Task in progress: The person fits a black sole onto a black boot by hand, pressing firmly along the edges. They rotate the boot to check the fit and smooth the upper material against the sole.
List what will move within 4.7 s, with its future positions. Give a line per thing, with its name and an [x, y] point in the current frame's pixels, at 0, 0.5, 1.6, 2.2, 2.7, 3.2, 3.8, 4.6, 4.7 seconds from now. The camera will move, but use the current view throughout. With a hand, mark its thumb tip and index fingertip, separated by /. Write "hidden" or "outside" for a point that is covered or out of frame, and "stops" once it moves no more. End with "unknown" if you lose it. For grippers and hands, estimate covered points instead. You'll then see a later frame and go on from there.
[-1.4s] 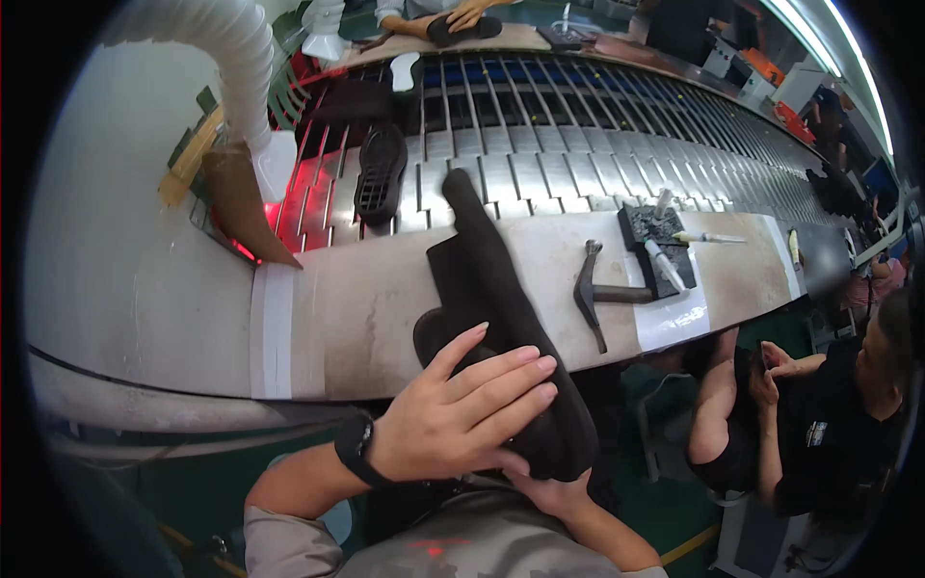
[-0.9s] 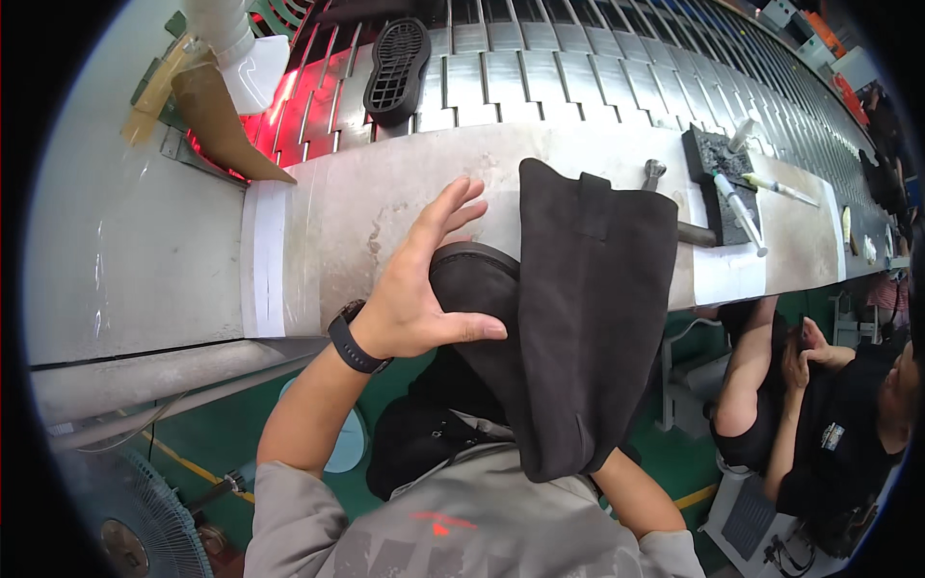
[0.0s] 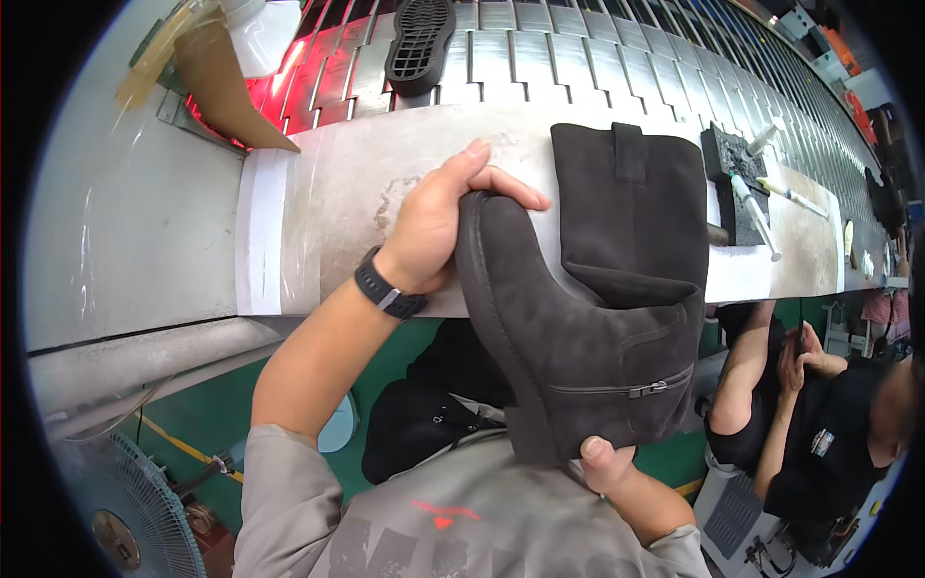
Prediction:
black suede boot with sole: [607, 329] [599, 338] [551, 332] [567, 204] [559, 193] [551, 189] stops
left hand: [472, 139]/[531, 200] [518, 155]/[537, 214] [453, 289]/[458, 227] [462, 122]/[457, 107] [454, 122]/[451, 107] [445, 119]/[444, 108] stops
right hand: [578, 443]/[575, 364] [573, 448]/[572, 362] [509, 433]/[513, 377] [507, 321]/[516, 285] [498, 315]/[525, 262] [493, 318]/[522, 264] [488, 318]/[520, 265] stops

